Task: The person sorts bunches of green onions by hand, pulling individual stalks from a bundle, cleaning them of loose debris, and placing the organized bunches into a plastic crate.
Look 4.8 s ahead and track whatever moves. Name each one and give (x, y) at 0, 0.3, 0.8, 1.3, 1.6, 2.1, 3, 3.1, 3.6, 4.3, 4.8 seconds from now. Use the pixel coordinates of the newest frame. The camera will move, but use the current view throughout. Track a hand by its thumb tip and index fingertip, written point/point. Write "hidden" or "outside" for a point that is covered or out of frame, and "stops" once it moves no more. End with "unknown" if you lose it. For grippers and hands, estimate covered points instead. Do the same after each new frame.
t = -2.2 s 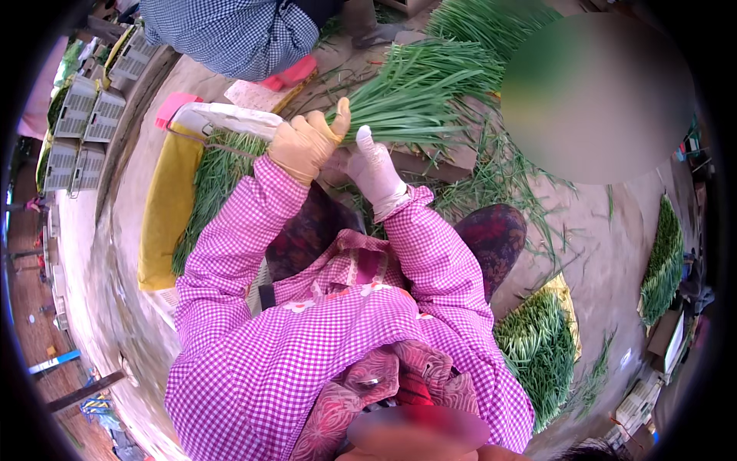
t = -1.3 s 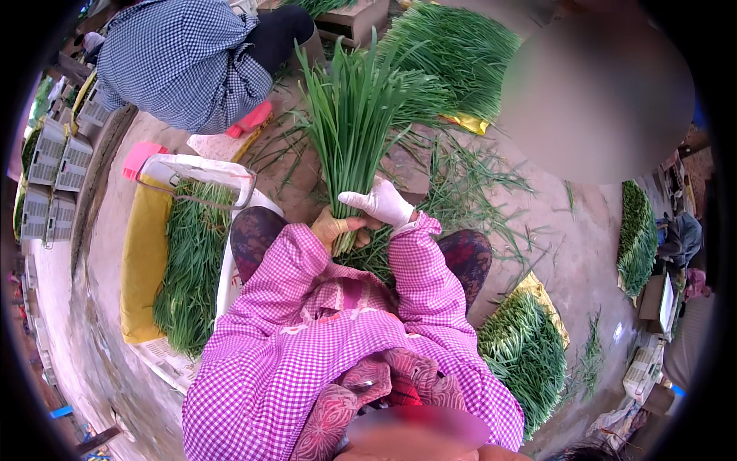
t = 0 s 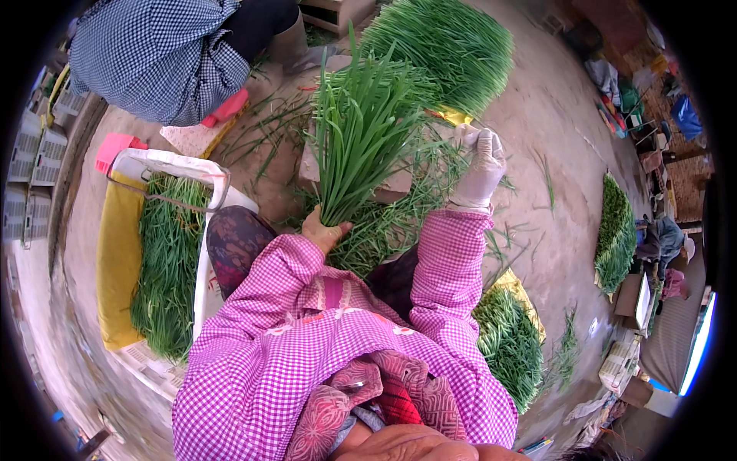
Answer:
bunch of green onions: (355, 144) (365, 151) (387, 166) (379, 171) (375, 167) (321, 158) (309, 160) (308, 162) (293, 161) (276, 141) (286, 150)
left hand: (348, 226)/(337, 208) (344, 225)/(330, 201) (339, 220)/(333, 204) (334, 217)/(329, 198) (302, 201)/(309, 169) (227, 167)/(249, 140) (226, 159)/(236, 147) (225, 161)/(235, 149) (204, 170)/(218, 146) (187, 173)/(194, 141) (211, 152)/(216, 139)
right hand: (483, 131)/(468, 132) (410, 143)/(440, 111) (510, 149)/(497, 143) (423, 160)/(427, 156) (485, 145)/(480, 140) (394, 159)/(400, 139) (371, 164)/(370, 164) (423, 138)/(419, 134) (423, 134)/(412, 131) (297, 205)/(299, 198) (399, 154)/(401, 131)

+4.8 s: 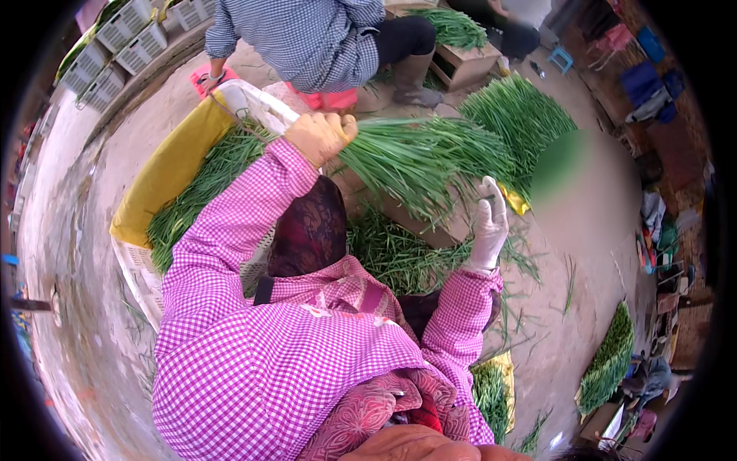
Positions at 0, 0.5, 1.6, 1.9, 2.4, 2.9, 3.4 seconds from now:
bunch of green onions: (397, 156) (375, 222) (495, 269) (537, 340) (466, 419) outside outside
left hand: (335, 124)/(347, 116) (375, 188)/(380, 180) (359, 162)/(366, 154) (344, 165)/(353, 157) (324, 145)/(331, 142) (328, 119)/(331, 113) (352, 114)/(355, 111)
right hand: (483, 198)/(488, 183) (356, 222)/(388, 171) (522, 259)/(521, 234) (562, 344)/(566, 329) (479, 426)/(480, 423) outside outside

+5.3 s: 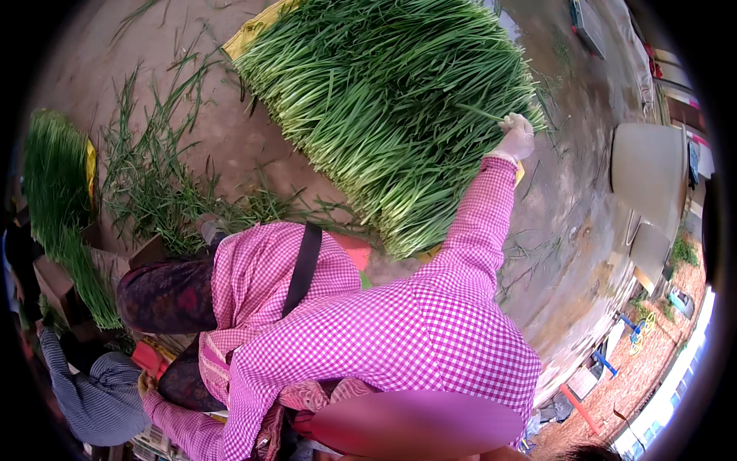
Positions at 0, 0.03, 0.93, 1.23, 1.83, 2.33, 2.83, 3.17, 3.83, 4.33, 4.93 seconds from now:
bunch of green onions: (84, 279) (84, 279) (84, 279) (84, 279) (84, 279) (84, 279) (84, 279) (84, 279) (84, 279) (90, 282) (104, 269)
left hand: (146, 367)/(143, 361) (146, 368)/(144, 361) (150, 360)/(147, 353) (153, 360)/(151, 354) (157, 360)/(154, 353) (163, 359)/(160, 351) (164, 358)/(161, 349) (166, 361)/(163, 351) (144, 357)/(134, 350) (99, 311)/(91, 318) (108, 287)/(103, 293)
right hand: (510, 111)/(508, 110) (498, 118)/(497, 116) (462, 120)/(465, 122) (466, 120)/(465, 120) (438, 150)/(443, 154) (475, 194)/(472, 193) (419, 211)/(419, 226) (451, 178)/(445, 182) (145, 160)/(145, 160) (139, 329)/(142, 322) (127, 279)/(128, 270)

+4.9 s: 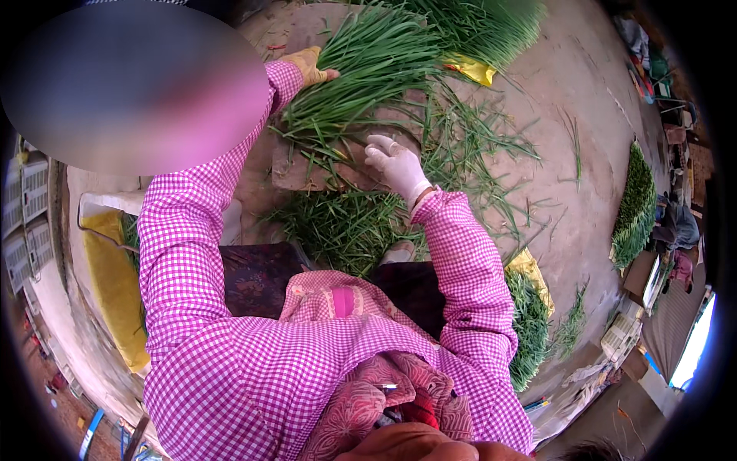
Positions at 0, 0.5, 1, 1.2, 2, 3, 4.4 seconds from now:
bunch of green onions: (359, 71) (371, 101) (371, 55) (371, 58) (332, 56) (157, 148) (286, 142)
left hand: (337, 77)/(314, 48) (365, 110)/(332, 90) (378, 88)/(353, 37) (364, 123)/(359, 65) (338, 45)/(343, 29) (133, 126)/(139, 108) (280, 184)/(306, 147)
right hand: (370, 151)/(371, 141) (386, 98)/(392, 102) (395, 49)/(391, 32) (370, 82)/(373, 70) (395, 73)/(398, 67) (421, 153)/(426, 128) (317, 226)/(313, 188)

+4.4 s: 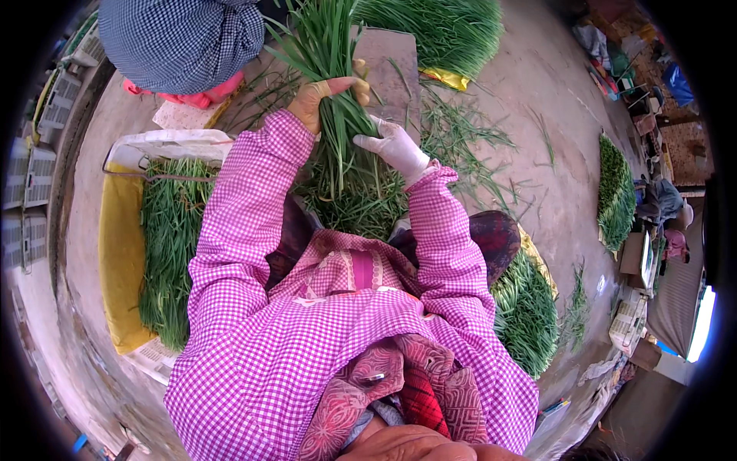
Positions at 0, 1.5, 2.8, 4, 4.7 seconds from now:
bunch of green onions: (334, 86) (292, 84) (308, 80) (309, 81) (318, 93)
left hand: (345, 81)/(359, 70) (267, 56)/(263, 52) (266, 56)/(274, 52) (270, 55)/(278, 50) (279, 59)/(291, 57)
right hand: (355, 138)/(351, 117) (390, 133)/(384, 131) (388, 157)/(389, 136) (451, 151)/(441, 150) (428, 172)/(422, 186)

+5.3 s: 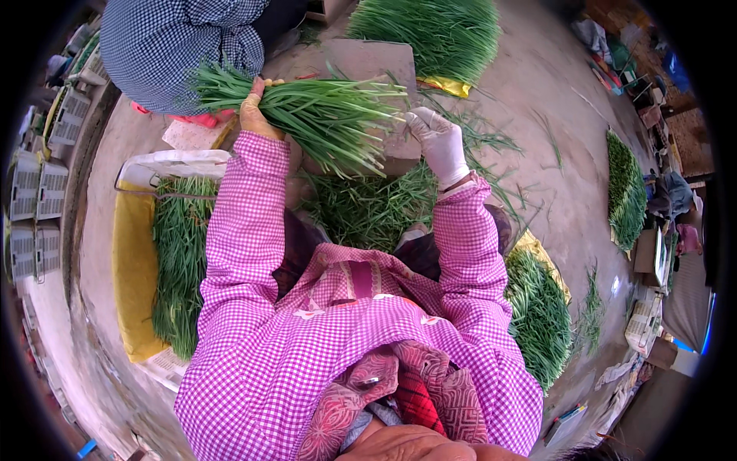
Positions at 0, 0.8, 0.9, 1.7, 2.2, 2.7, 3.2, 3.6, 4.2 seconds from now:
bunch of green onions: (305, 109) (283, 103) (272, 101) (276, 95) (306, 109) (276, 97) (274, 95) (287, 90) (307, 88)
left hand: (256, 82)/(263, 82) (230, 96)/(241, 91) (217, 101)/(231, 92) (226, 101)/(239, 90) (254, 88)/(268, 83) (224, 97)/(242, 80) (220, 100)/(239, 83) (233, 94)/(251, 80) (249, 91)/(263, 78)
right hand: (410, 116)/(405, 115) (352, 123)/(351, 113) (371, 109)/(368, 104) (422, 85)/(414, 77) (381, 105)/(368, 107) (382, 117)/(380, 96) (413, 99)/(402, 102) (369, 114)/(360, 107) (401, 109)/(401, 108)

